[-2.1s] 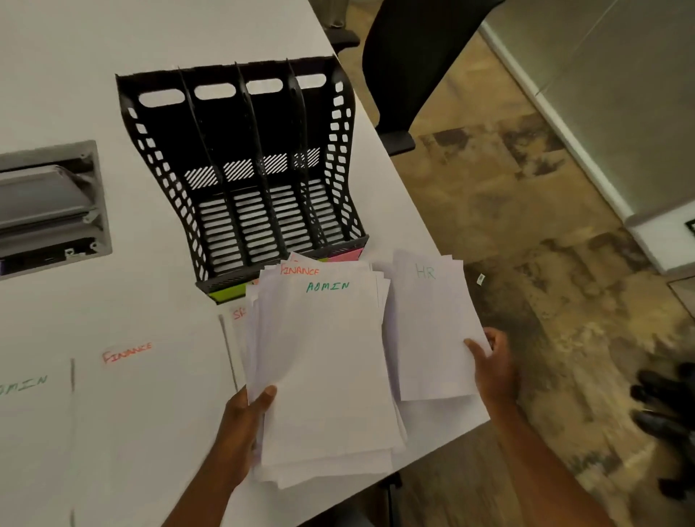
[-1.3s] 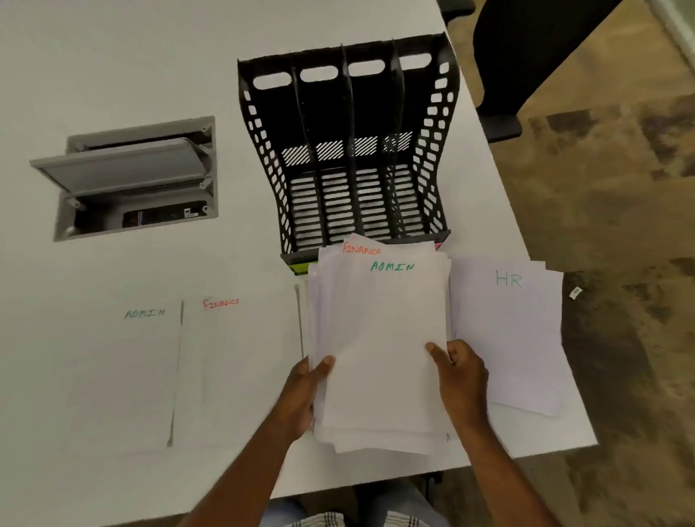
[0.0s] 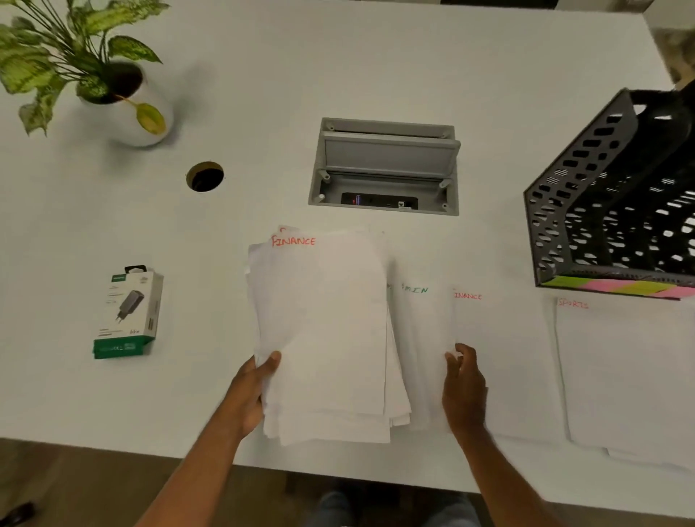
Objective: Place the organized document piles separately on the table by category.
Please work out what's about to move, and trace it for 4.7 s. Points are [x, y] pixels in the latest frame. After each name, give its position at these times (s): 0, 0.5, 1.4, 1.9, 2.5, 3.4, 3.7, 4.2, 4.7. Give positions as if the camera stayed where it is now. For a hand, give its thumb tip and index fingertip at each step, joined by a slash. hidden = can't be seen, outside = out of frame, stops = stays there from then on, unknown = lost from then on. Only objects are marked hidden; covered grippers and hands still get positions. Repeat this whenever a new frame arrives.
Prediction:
stack of mixed labelled papers: [326, 337] [358, 346] [393, 364] [372, 355] [401, 357] [647, 390] [666, 386] outside outside
sheet labelled ADMIN: [421, 353] hidden hidden hidden hidden [381, 352] stops
sheet labelled FINANCE: [326, 324] [367, 338] [405, 349] [487, 356] [506, 361] stops
sheet labelled HR: hidden hidden hidden [368, 341] [393, 344] [627, 384] outside outside outside
left hand: [279, 354]/[283, 347] [310, 359]/[314, 352] [349, 368]/[351, 365] [328, 366]/[330, 362] [355, 365]/[354, 360] [579, 385]/[564, 376] [629, 388]/[614, 381] [654, 377]/[639, 370] [649, 393]/[627, 386]
right hand: [452, 357]/[457, 349] [446, 341]/[438, 341] [472, 359]/[470, 349] [533, 368]/[540, 354] [505, 346]/[503, 338] outside outside outside outside

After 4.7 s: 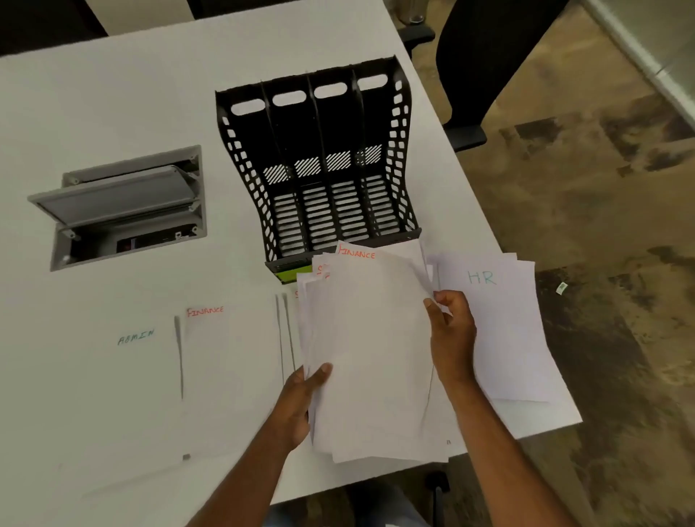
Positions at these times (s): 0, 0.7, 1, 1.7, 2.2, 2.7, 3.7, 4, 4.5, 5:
stack of mixed labelled papers: [375, 353] [222, 401] [112, 418] [85, 424] [102, 420] [112, 406] [12, 394] [62, 411] [68, 412] [77, 415]
sheet labelled FINANCE: [375, 342] [305, 343] [299, 330] [326, 351] stops
sheet labelled ADMIN: hidden hidden [110, 407] [85, 424] [105, 417] [123, 400] [123, 390] hidden hidden hidden
left hand: [331, 368]/[335, 362] [168, 430]/[186, 411] [59, 450]/[84, 430] [21, 460]/[46, 442] [63, 445]/[90, 430] [64, 435]/[82, 416] outside/[3, 426] [9, 445]/[26, 433] [30, 436]/[46, 425] [24, 441]/[46, 430]
right hand: [430, 300]/[435, 300] [301, 327]/[303, 323] [262, 322]/[267, 319] [236, 342]/[247, 329] [127, 402]/[139, 397] [167, 383]/[174, 362] [140, 390]/[156, 388] [135, 376]/[134, 369] [99, 398]/[127, 356] [102, 392]/[120, 387]

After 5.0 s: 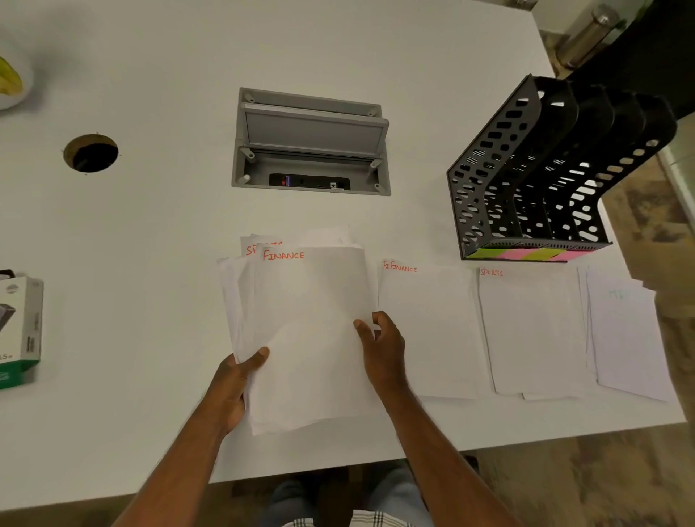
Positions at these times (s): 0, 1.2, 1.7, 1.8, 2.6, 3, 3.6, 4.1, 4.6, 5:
stack of mixed labelled papers: [309, 337] [311, 350] [292, 357] [277, 357] [293, 351] [302, 348] [269, 330] [234, 312] [348, 334] [416, 336]
sheet labelled FINANCE: [315, 337] [444, 330] [444, 330] [444, 330] [444, 330] [444, 330] [444, 330] [444, 330] [444, 330] hidden
sheet labelled ADMIN: hidden [317, 350] [301, 368] [332, 348] hidden hidden hidden hidden hidden hidden
sheet labelled ADMIN: hidden hidden [279, 292] [253, 340] [295, 354] [303, 352] [368, 300] [345, 319] [318, 326] [296, 331]
sheet labelled SPORTS: hidden hidden hidden hidden hidden hidden [269, 330] [237, 312] [354, 331] [424, 334]
left hand: [268, 351]/[268, 345] [272, 364]/[270, 358] [244, 375]/[246, 372] [237, 374]/[239, 370] [249, 368]/[249, 363] [261, 364]/[262, 360] [242, 359]/[243, 353] [217, 362]/[231, 352] [308, 345]/[307, 338] [378, 343]/[374, 340]
right hand: [359, 320]/[363, 319] [356, 325]/[368, 309] [358, 336]/[350, 329] [382, 325]/[375, 315] [368, 314]/[370, 306] [348, 331]/[361, 309] [415, 299]/[417, 296] [386, 319]/[392, 318] [422, 304]/[419, 296] [469, 328]/[483, 311]

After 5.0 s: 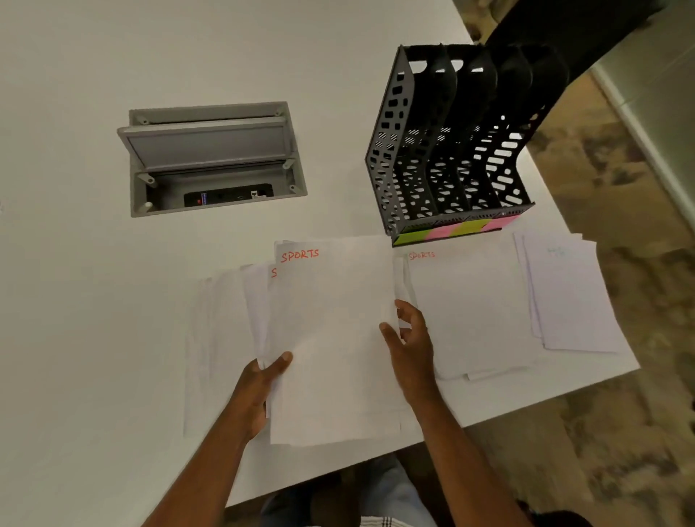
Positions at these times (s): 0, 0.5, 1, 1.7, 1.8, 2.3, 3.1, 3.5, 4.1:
stack of mixed labelled papers: [331, 342] [391, 332] [385, 326] [396, 333] [394, 335] [372, 333] [387, 334] [317, 330] [269, 361]
sheet labelled SPORTS: [337, 339] [413, 320] [478, 309] [503, 301] [503, 301] hidden hidden hidden hidden
sheet labelled SPORTS: hidden hidden [366, 343] [380, 344] [378, 341] [468, 307] [484, 302] stops
sheet labelled FINANCE: hidden hidden hidden hidden hidden [373, 336] [410, 331] [434, 308] [373, 327]
sheet labelled ADMIN: hidden hidden hidden hidden hidden hidden hidden [316, 330] [269, 361]
left hand: [290, 357]/[294, 353] [354, 340]/[349, 336] [348, 340]/[345, 336] [362, 347]/[356, 342] [362, 348]/[355, 342] [330, 355]/[327, 347] [359, 362]/[353, 358] [308, 382]/[313, 373] [236, 403]/[234, 392]
right hand: [383, 324]/[396, 302] [471, 303]/[472, 307] [516, 302]/[514, 298] [446, 316]/[448, 311] [444, 322]/[447, 320] [524, 300]/[521, 301] [451, 307]/[462, 311] [462, 300]/[462, 299] [383, 324]/[390, 311]

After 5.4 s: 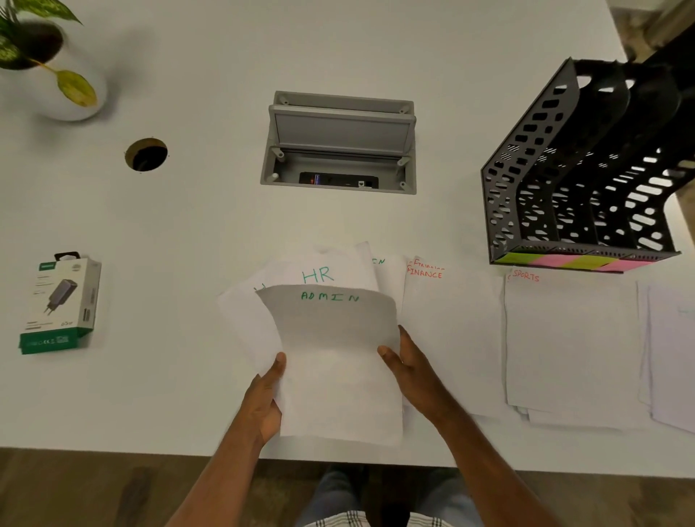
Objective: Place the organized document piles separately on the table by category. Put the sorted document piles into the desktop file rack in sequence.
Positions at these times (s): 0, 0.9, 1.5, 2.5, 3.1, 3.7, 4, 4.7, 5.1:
stack of mixed labelled papers: [320, 331] [285, 316] [493, 341] hidden hidden hidden hidden hidden hidden
pile of HR papers: [672, 356] [672, 356] [672, 356] [646, 369] [658, 369] outside outside outside outside
sheet labelled ADMIN: [337, 359] [365, 326] [360, 312] stops
left hand: [285, 359]/[292, 358] [275, 342]/[289, 337] [468, 334]/[461, 331] [675, 354]/[663, 343] [693, 346]/[676, 339] outside outside outside [694, 280]/outside
right hand: [379, 348]/[378, 327] [398, 322]/[419, 305] [569, 340]/[539, 333] outside outside outside outside outside outside

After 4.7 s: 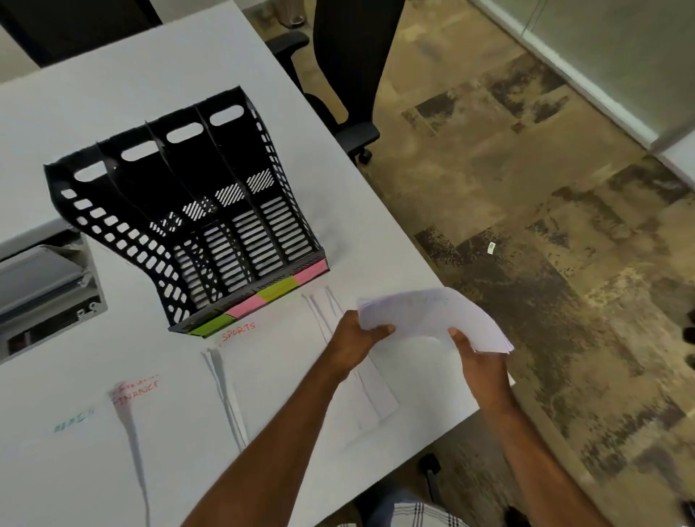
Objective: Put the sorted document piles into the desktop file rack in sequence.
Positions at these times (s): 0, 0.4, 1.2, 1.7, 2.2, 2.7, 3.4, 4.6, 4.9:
pile of HR papers: [429, 317] [325, 312] [123, 218] [153, 259] [144, 264] stops
pile of SPORTS papers: [293, 380] [293, 380] [293, 380] [293, 380] [293, 380] [289, 388] [276, 377] [270, 358] [283, 355]
left hand: [390, 326]/[388, 310] [273, 309]/[276, 300] [167, 328]/[165, 321] [168, 324]/[169, 323] [214, 387]/[219, 382] [253, 393]/[238, 392] [252, 383]/[245, 360] [236, 369]/[229, 358] [245, 369]/[235, 358]
right hand: [452, 330]/[462, 315] [359, 331]/[358, 303] [166, 271]/[166, 238] [178, 291]/[192, 270] [310, 342]/[322, 324] [314, 368]/[343, 353] [325, 377]/[314, 360] [305, 365]/[287, 357] [318, 368]/[314, 353]

